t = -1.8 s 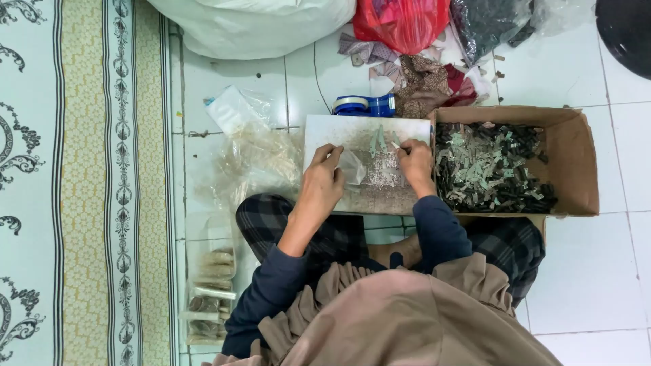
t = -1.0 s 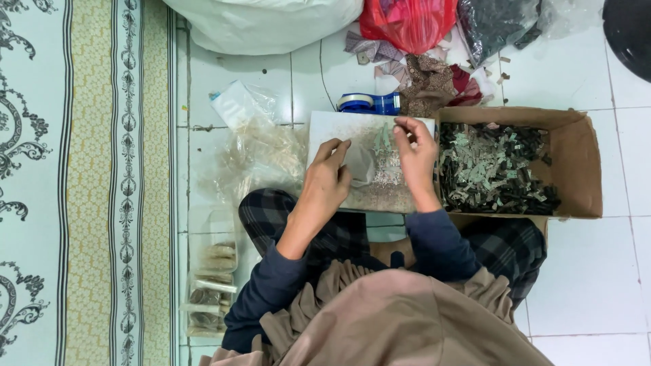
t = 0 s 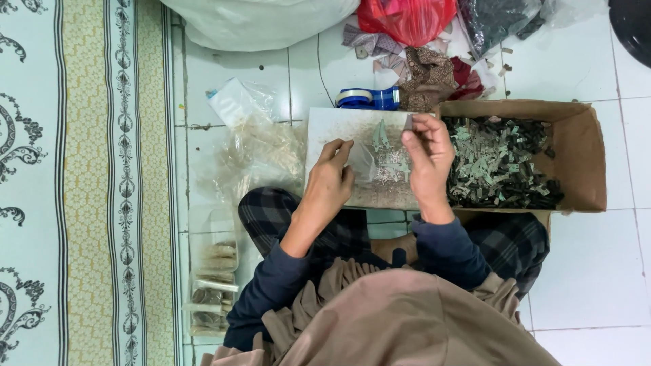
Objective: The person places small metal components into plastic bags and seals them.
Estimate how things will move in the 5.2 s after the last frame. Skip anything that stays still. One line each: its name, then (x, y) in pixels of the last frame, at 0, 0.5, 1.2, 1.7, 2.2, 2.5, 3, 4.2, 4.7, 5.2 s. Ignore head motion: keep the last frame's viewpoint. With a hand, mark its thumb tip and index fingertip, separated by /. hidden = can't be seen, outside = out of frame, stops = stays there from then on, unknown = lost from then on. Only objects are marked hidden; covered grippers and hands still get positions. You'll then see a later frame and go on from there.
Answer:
left hand: (346, 167)/(350, 142) (339, 169)/(345, 139) (340, 163)/(341, 138) (338, 177)/(342, 143) (346, 173)/(349, 144) (343, 168)/(344, 143) (346, 184)/(350, 151) (354, 159)/(356, 132) (357, 182)/(359, 148) (346, 173)/(348, 144)
right hand: (407, 131)/(412, 116) (393, 157)/(392, 148) (390, 148)/(397, 142) (403, 159)/(414, 150) (399, 162)/(400, 155) (407, 141)/(408, 120) (388, 152)/(393, 142) (397, 142)/(404, 136) (381, 140)/(389, 133) (383, 142)/(389, 138)

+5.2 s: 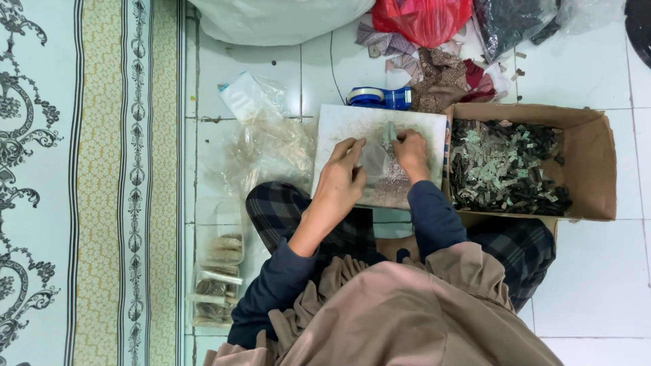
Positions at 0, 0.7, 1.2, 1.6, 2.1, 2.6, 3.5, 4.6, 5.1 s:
small clear plastic bag: (373, 160) (373, 147) (374, 156) (367, 157) (372, 150) (380, 153) (384, 142) (367, 197) (367, 182)
bunch of pale green metal pieces: (390, 135) (390, 135) (388, 131) (385, 137) (376, 141) (379, 156) (374, 151) (361, 169) (363, 164)
left hand: (360, 169)/(363, 140) (359, 156)/(358, 128) (360, 166)/(362, 134) (353, 163)/(353, 136) (357, 154)/(357, 124) (368, 153)/(371, 126) (328, 158)/(330, 142) (353, 203)/(361, 196) (356, 194)/(357, 189)
right hand: (393, 142)/(399, 138) (391, 138)/(394, 129) (386, 138)/(394, 133) (385, 144)/(391, 126) (376, 141)/(381, 123) (360, 172)/(359, 157) (381, 141)/(381, 135) (365, 219)/(363, 194) (373, 197)/(370, 190)

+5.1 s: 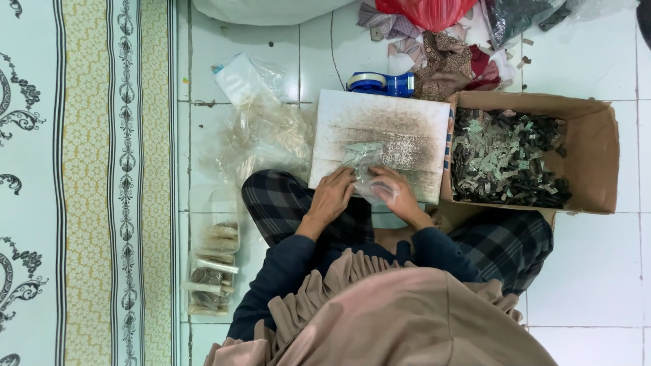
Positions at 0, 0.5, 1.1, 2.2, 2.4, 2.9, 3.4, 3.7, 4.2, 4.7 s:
small clear plastic bag: (366, 173) (364, 164) (363, 155) (365, 172) (365, 172) (366, 172) (362, 187) (368, 181) (362, 172) (359, 162)
bunch of pale green metal pieces: (362, 155) (363, 158) (362, 157) (364, 156) (365, 155) (363, 156) (363, 153) (369, 150) (362, 139) (358, 142)
left hand: (354, 184)/(355, 180) (346, 160)/(344, 160) (345, 169)/(344, 164) (354, 195)/(354, 194) (357, 197)/(352, 196) (350, 197)/(355, 186) (326, 174)/(336, 167) (365, 183)/(373, 165) (359, 186)/(371, 172) (348, 182)/(345, 164)
right hand: (372, 188)/(369, 181) (373, 160)/(381, 154) (383, 171)/(393, 147) (379, 199)/(374, 186) (378, 198)/(372, 187) (389, 191)/(388, 171) (378, 205)/(378, 205) (374, 214)/(367, 206) (371, 207)/(362, 196) (369, 179)/(370, 168)

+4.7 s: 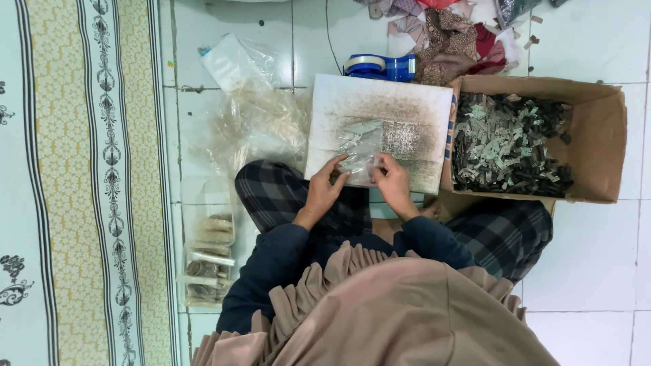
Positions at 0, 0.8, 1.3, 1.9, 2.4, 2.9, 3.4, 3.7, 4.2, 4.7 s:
left hand: (349, 174)/(345, 154) (346, 166)/(343, 159) (339, 165)/(350, 154) (341, 182)/(347, 170) (348, 184)/(350, 173) (343, 159)/(342, 153) (348, 166)/(353, 161) (346, 173)/(349, 163) (345, 162)/(346, 159) (342, 157)/(341, 153)
right hand: (370, 170)/(371, 158) (374, 151)/(381, 147) (378, 154)/(371, 148) (367, 182)/(365, 172) (367, 186)/(366, 171) (372, 158)/(375, 149) (372, 163)/(369, 159) (368, 175)/(370, 159) (373, 162)/(374, 160) (370, 165)/(370, 156)

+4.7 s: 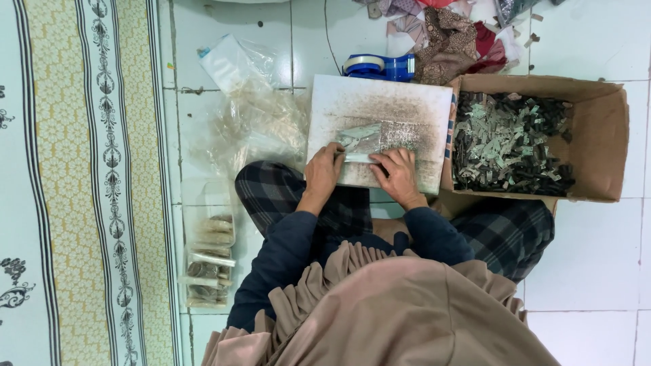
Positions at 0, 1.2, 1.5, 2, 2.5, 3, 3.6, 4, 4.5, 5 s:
left hand: (342, 156)/(341, 152) (343, 156)/(355, 148) (354, 158)/(358, 150) (359, 164)/(369, 149) stops
right hand: (371, 165)/(371, 155) (374, 145)/(382, 150) (375, 149)/(381, 146) (400, 110)/(403, 108) (401, 62)/(399, 60) (398, 63)/(404, 61) (418, 54)/(415, 51) (419, 60)/(422, 49) (422, 64)/(436, 47) (376, 150)/(367, 124)

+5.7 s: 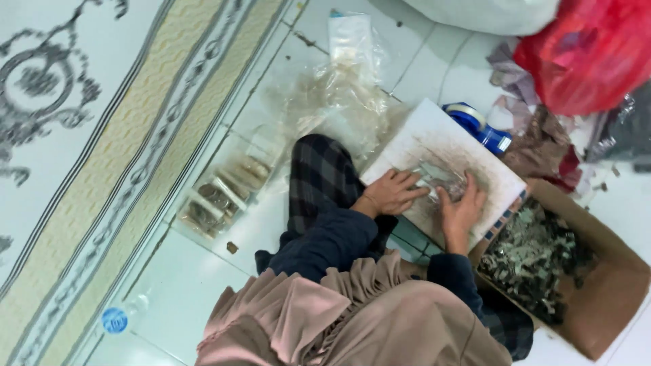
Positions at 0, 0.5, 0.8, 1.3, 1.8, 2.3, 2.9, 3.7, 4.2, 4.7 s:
small clear plastic bag: (435, 178) (429, 181) (390, 175) (274, 164) (238, 158) (242, 165) (263, 170) stops
bunch of pale green metal pieces: (436, 172) (431, 176) (393, 173) (278, 163) (241, 158) (245, 165) (264, 170) hidden hidden hidden
brown patterned cloth: (539, 147) (539, 147) (539, 147) (539, 147) (539, 147) (539, 147) (539, 147) (539, 147) (526, 151) (591, 224)
left hand: (416, 197)/(432, 188) (422, 191)/(422, 185) (376, 165)/(388, 162) (247, 179)/(250, 170) (245, 173)/(239, 158) (240, 168)/(238, 160) (254, 164)/(254, 159) (452, 218)/(463, 213) (446, 217)/(464, 213) (469, 219)/(474, 205)
right hand: (437, 188)/(468, 171) (428, 195)/(432, 193) (404, 177)/(405, 176) (288, 155)/(289, 155) (245, 152)/(248, 151) (252, 173)/(255, 173) (269, 179)/(271, 180) (520, 195)/(521, 189) (518, 166)/(512, 172) (650, 302)/outside

